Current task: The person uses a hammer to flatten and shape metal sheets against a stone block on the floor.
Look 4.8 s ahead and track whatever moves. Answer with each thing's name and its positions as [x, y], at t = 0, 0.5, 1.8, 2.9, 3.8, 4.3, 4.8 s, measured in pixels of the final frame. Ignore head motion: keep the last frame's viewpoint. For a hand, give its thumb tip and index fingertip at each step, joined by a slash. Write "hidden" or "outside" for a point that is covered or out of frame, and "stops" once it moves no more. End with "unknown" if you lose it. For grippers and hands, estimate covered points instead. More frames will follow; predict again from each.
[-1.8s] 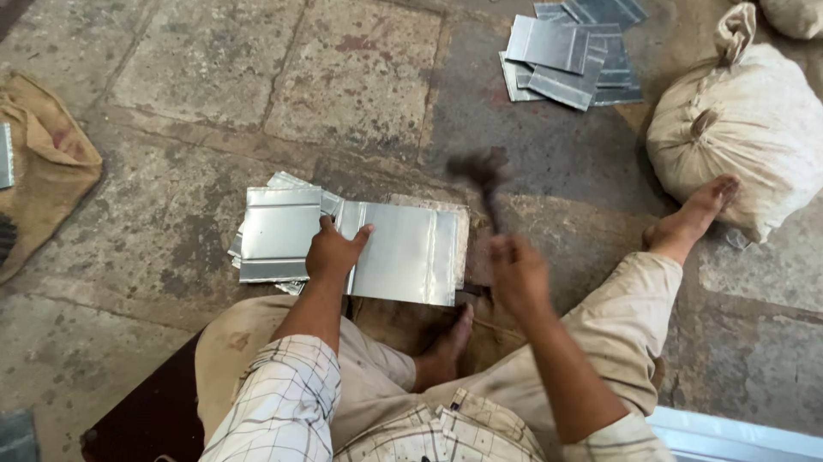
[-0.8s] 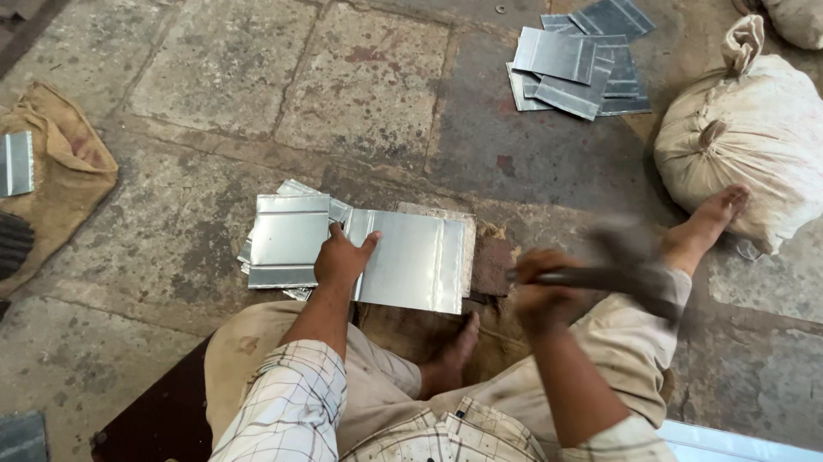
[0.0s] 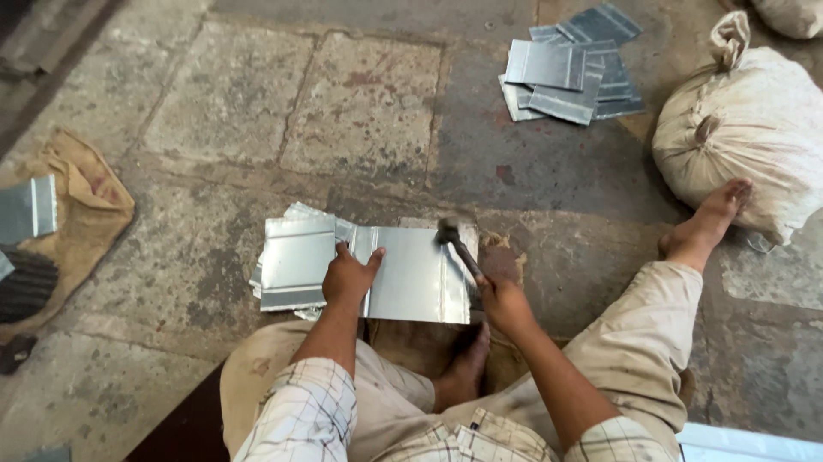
hammer: [460, 250] [490, 227] [473, 273] [511, 298] [502, 293] [515, 296] [545, 247]
shiny grooved metal sheet: [411, 273] [411, 275] [405, 261] [383, 239] [410, 271] [423, 271] [411, 243]
left hand: [388, 248]/[343, 243] [386, 250]/[342, 247] [372, 237]/[340, 246] [338, 235]/[347, 239] [454, 251]/[435, 240] [382, 243]/[355, 242] [386, 239]/[352, 242]
right hand: [478, 261]/[483, 268] [493, 251]/[490, 250] [489, 310]/[493, 304] [513, 300]/[505, 320] [500, 303]/[493, 314] [511, 301]/[500, 303] [546, 285]/[556, 269]

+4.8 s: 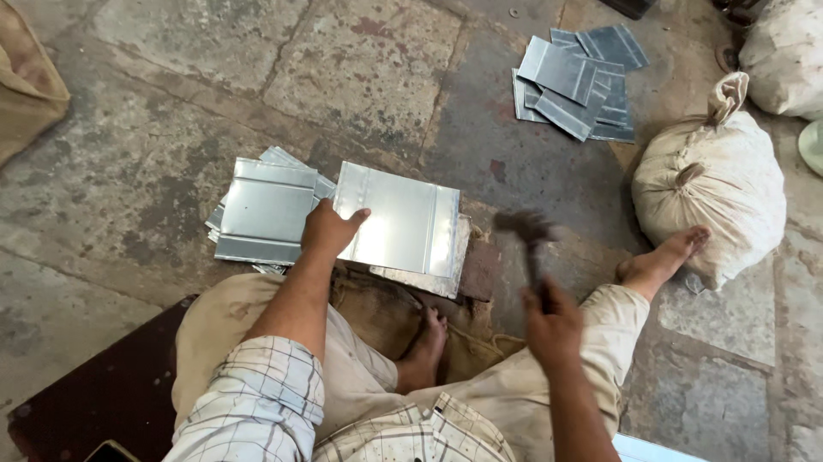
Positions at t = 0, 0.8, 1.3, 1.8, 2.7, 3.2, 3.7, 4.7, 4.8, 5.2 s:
hammer: [531, 253] [584, 267] [477, 261] [477, 282] [577, 207] [476, 244] [489, 272] [574, 185] [720, 278] [468, 236]
right hand: [524, 290]/[536, 277] [562, 313]/[583, 293] [485, 306]/[491, 290] [473, 307]/[477, 305] [571, 266]/[574, 246] [482, 279]/[485, 272] [488, 288]/[490, 271] [549, 255]/[559, 238] [604, 299]/[619, 269] [478, 271]/[482, 258]

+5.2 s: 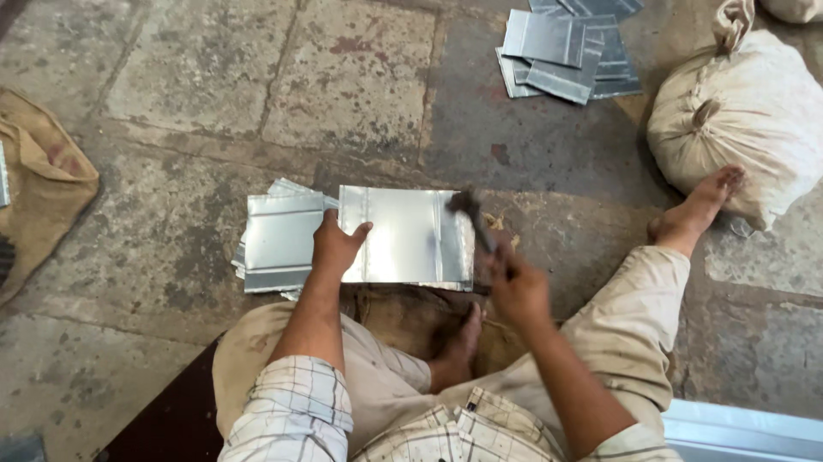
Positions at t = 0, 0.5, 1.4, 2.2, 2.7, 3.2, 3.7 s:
hammer: [477, 225] [493, 241] [503, 181] [670, 151] [494, 178] [470, 227] [545, 219]
right hand: [493, 257]/[495, 243] [503, 267]/[497, 260] [525, 231]/[524, 216] [611, 235]/[599, 214] [517, 229]/[518, 212] [485, 250]/[485, 241] [520, 249]/[520, 231]

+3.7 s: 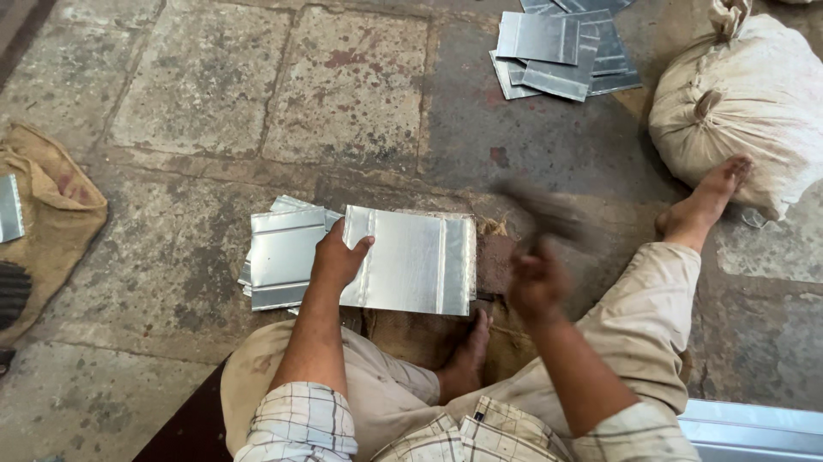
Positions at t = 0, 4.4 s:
shiny grooved metal sheet: [406, 261] [394, 229]
left hand: [375, 236]/[342, 215] [364, 219]/[333, 222]
right hand: [519, 257]/[519, 238] [490, 262]/[498, 256]

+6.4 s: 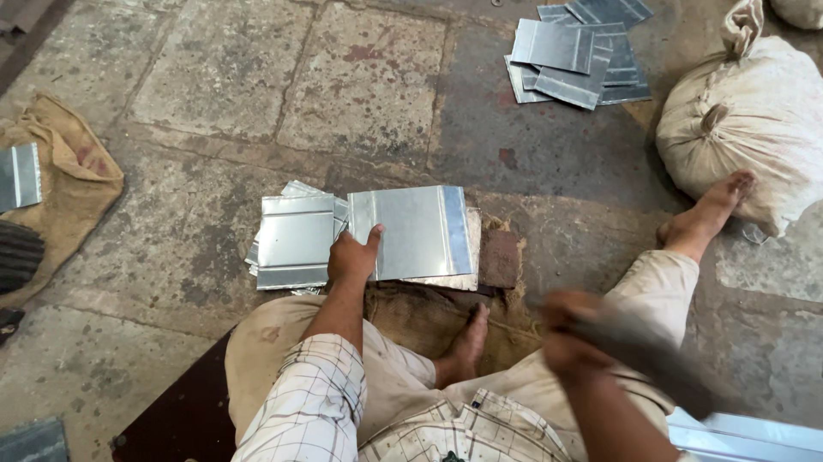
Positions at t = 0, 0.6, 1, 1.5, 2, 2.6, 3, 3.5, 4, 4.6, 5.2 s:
hammer: [624, 349] [714, 352] [558, 220] [497, 255] [495, 277] [521, 282] [672, 197] [514, 211] [474, 262] [476, 264] [505, 254]
shiny grooved metal sheet: [409, 234] [411, 234] [415, 236] [417, 237] [417, 238] [418, 239] [418, 241] [419, 244] [417, 241] [415, 246] [417, 248]
left hand: [386, 221]/[352, 238] [388, 223]/[349, 228] stops
right hand: [569, 321]/[555, 293] [624, 333]/[603, 291] [572, 281]/[568, 263] [511, 284]/[512, 279] [507, 295]/[508, 286] [508, 296]/[510, 283] [630, 268]/[630, 240] [530, 259]/[536, 242] [490, 282]/[494, 271] [494, 286]/[493, 270] [503, 282]/[502, 272]

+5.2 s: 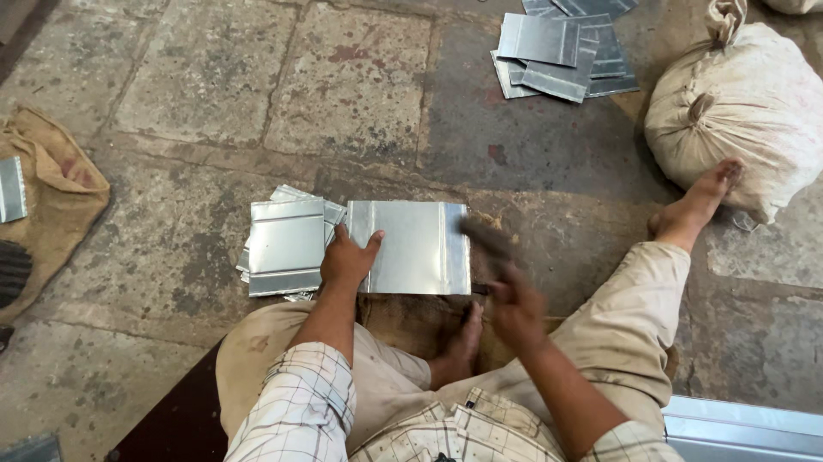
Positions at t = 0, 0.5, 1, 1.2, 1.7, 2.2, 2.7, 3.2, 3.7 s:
hammer: [495, 250] [715, 255] [592, 160] [608, 266] [687, 179] [516, 173] [471, 234] [594, 238] [623, 139]
right hand: [493, 279]/[492, 268] [632, 286]/[620, 253] [577, 234]/[567, 216] [564, 274]/[553, 252] [624, 248]/[617, 216] [532, 229]/[521, 231] [488, 254]/[489, 251] [555, 242]/[544, 251] [578, 213]/[568, 192]

